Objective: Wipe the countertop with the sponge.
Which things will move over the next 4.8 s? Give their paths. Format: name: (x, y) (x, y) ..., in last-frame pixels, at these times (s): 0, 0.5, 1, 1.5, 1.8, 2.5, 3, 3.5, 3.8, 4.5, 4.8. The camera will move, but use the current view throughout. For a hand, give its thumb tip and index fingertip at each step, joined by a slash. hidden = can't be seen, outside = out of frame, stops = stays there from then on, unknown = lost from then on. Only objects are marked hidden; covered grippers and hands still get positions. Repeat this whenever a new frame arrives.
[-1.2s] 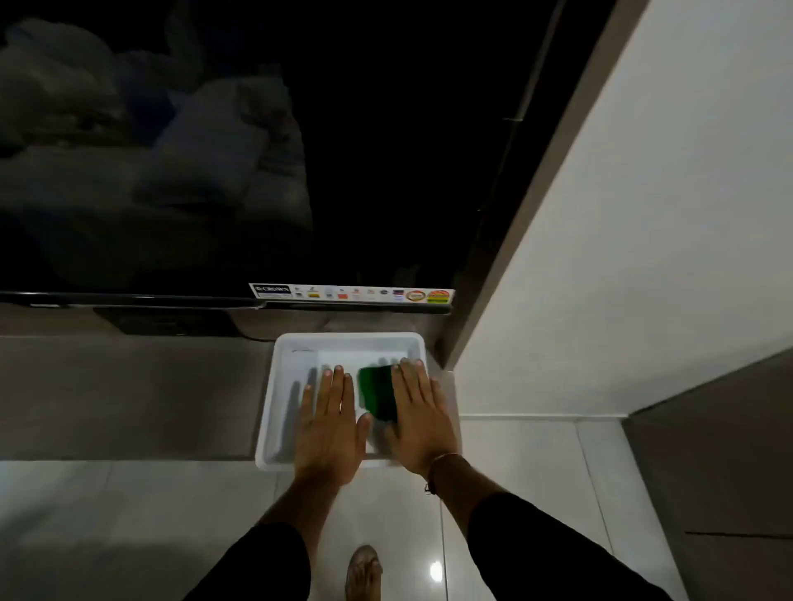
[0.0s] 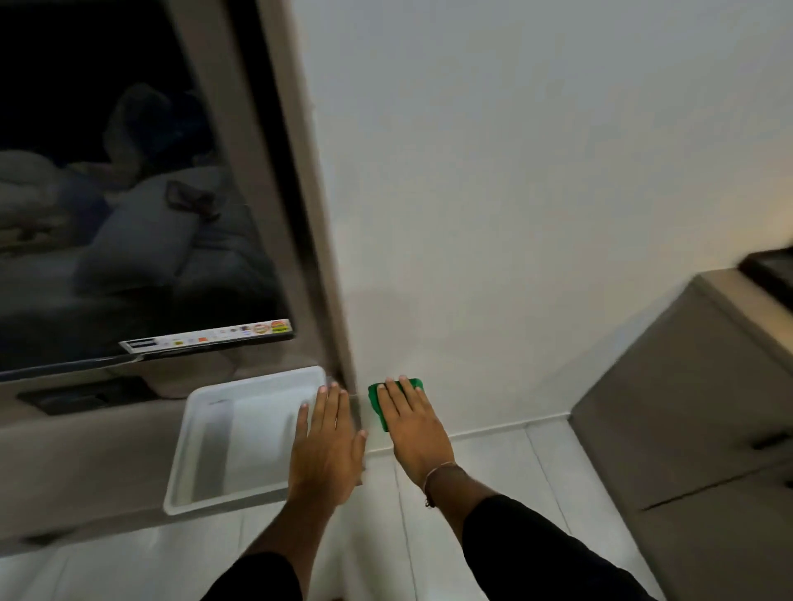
green sponge: (394, 401) (725, 465) outside outside outside outside outside outside outside outside outside
left hand: (366, 423)/(342, 394) (714, 467)/(669, 408) outside outside outside outside outside stops
right hand: (403, 420)/(384, 380) (746, 502)/(739, 439) outside outside outside outside outside outside outside outside outside

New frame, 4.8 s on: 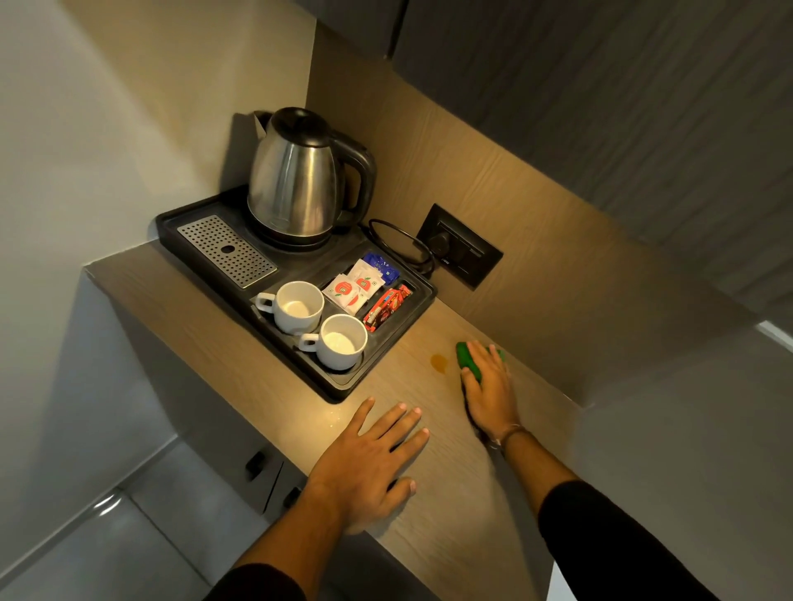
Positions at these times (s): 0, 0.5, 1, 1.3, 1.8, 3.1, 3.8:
green sponge: (473, 362) (450, 361) (445, 377) (502, 397) (519, 443) (459, 484) outside
left hand: (419, 477)/(428, 426) (419, 477)/(428, 425) (419, 477)/(428, 426) (419, 477)/(428, 426) (418, 478)/(428, 427) (368, 491)/(371, 421) outside
right hand: (465, 371)/(467, 344) (444, 381)/(444, 350) (439, 391)/(438, 360) (496, 400)/(495, 371) (513, 452)/(513, 418) (437, 501)/(456, 449) outside

